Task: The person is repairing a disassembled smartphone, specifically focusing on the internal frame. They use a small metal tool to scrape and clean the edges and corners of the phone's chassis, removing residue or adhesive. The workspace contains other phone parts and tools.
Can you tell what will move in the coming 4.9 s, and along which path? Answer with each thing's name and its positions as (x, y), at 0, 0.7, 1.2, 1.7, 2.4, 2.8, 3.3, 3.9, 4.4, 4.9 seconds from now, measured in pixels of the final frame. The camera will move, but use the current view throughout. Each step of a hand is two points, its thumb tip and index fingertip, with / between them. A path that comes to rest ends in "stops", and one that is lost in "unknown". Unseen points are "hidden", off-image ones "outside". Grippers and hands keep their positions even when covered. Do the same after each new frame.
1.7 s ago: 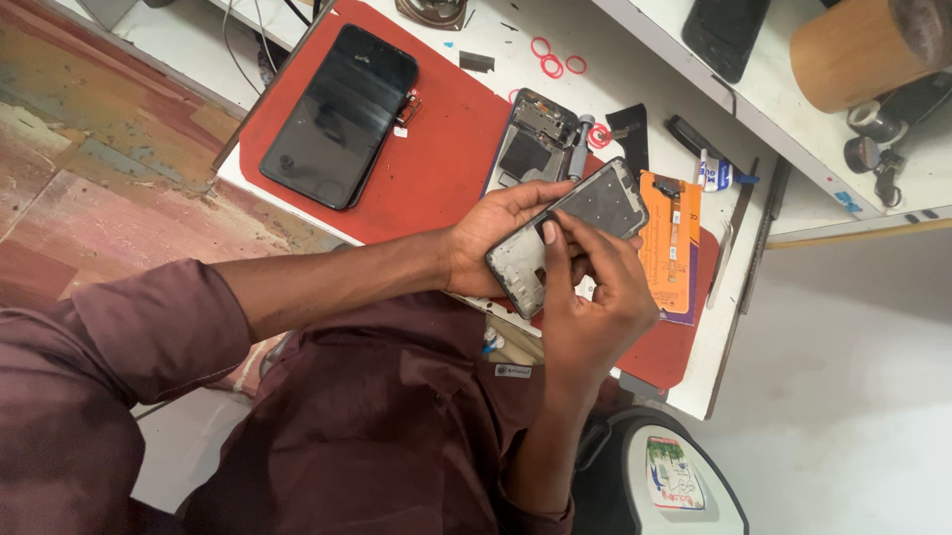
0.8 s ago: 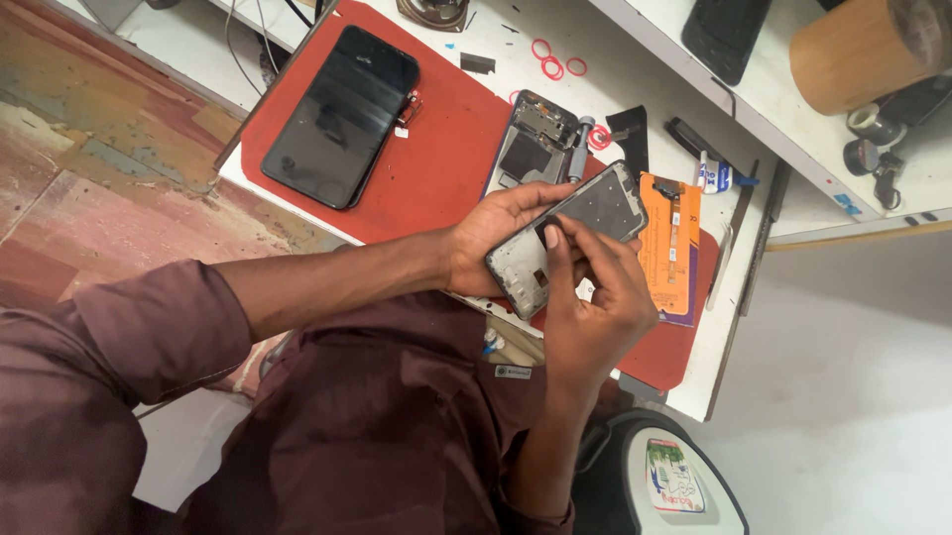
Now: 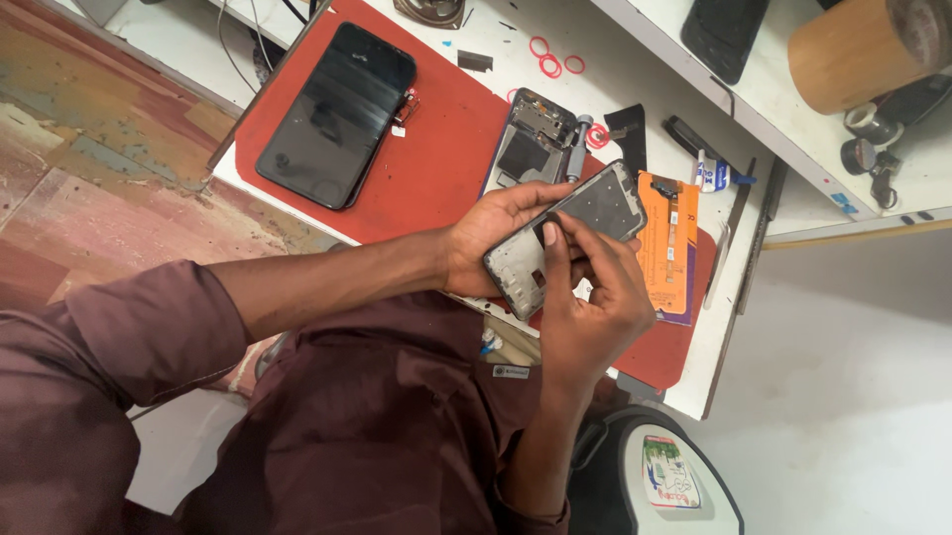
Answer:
small metal scraping blade: (546, 220) (538, 223) (545, 220) (555, 218) (533, 223) (536, 221) (531, 226) hidden hidden (521, 234)
left hand: (565, 185)/(577, 229) (562, 185)/(594, 222) (565, 185)/(590, 230) (564, 187)/(587, 221) (560, 178)/(596, 209) (560, 180)/(594, 212) (561, 177)/(598, 214) (556, 178)/(600, 208) (555, 183)/(600, 206) (560, 176)/(601, 187)
right hand: (552, 231)/(569, 216) (543, 232)/(560, 215) (550, 232)/(566, 217) (557, 229)/(571, 214) (534, 234)/(552, 218) (538, 232)/(555, 219) (534, 234)/(549, 221) (514, 245)/(525, 229) (516, 248)/(530, 231) (522, 246)/(535, 228)

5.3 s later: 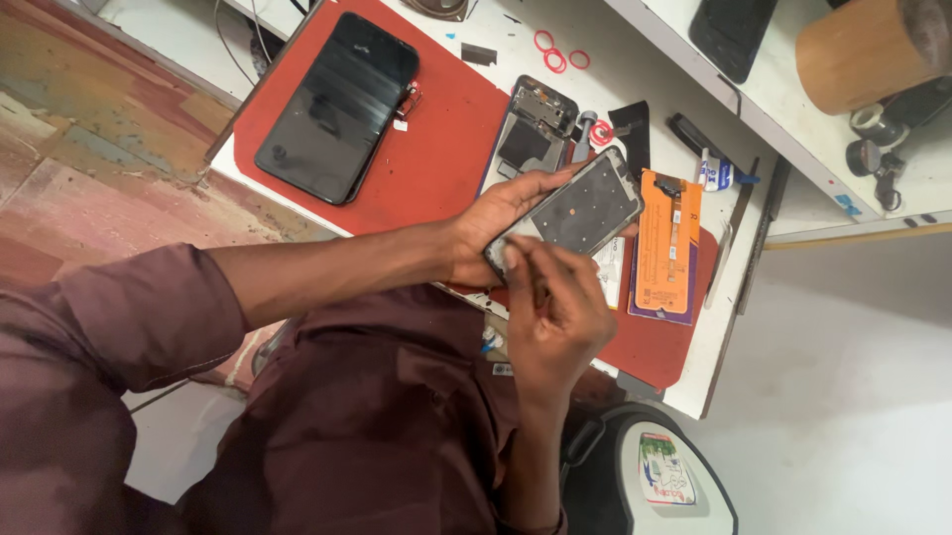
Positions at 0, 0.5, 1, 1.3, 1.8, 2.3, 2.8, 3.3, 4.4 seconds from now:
left hand: (565, 169)/(610, 198) (563, 173)/(603, 206) (566, 174)/(608, 204) (567, 177)/(609, 216) (557, 170)/(595, 184) (561, 171)/(601, 182) (558, 173)/(599, 202) (558, 169)/(601, 194) (566, 171)/(604, 202)

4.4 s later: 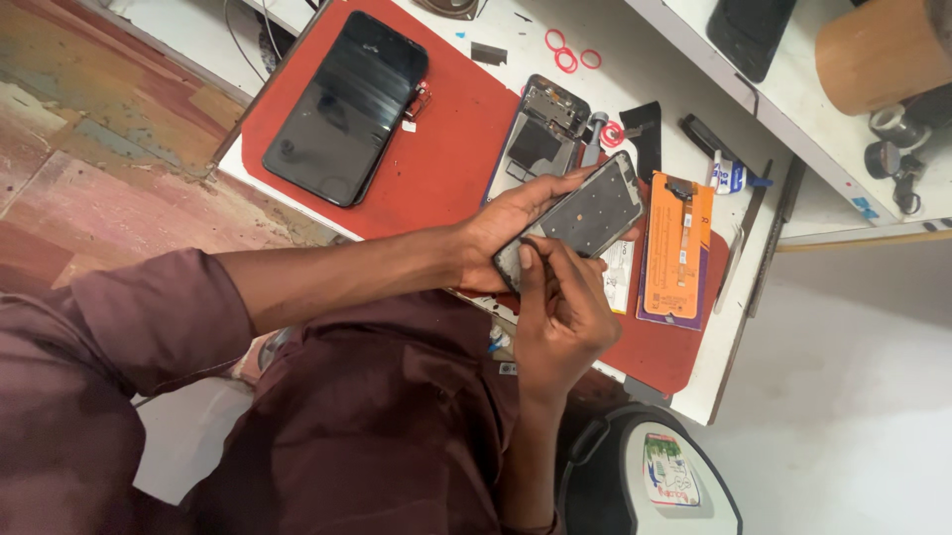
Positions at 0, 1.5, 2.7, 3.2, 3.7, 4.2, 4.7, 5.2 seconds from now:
small metal scraping blade: hidden (536, 231) (524, 240) (801, 352) (686, 307) (549, 252) (531, 235) (536, 228)
left hand: (574, 174)/(612, 205) (577, 179)/(618, 195) (576, 180)/(618, 211) (577, 180)/(635, 227) (578, 177)/(633, 224) (566, 171)/(627, 202) (567, 175)/(618, 207) (569, 173)/(610, 210)
right hand: (526, 250)/(541, 235) (540, 243)/(555, 227) (530, 249)/(542, 234) (787, 382)/(792, 370) (824, 487)/(821, 475) (549, 269)/(567, 248) (532, 252)/(544, 230) (539, 245)/(555, 222)

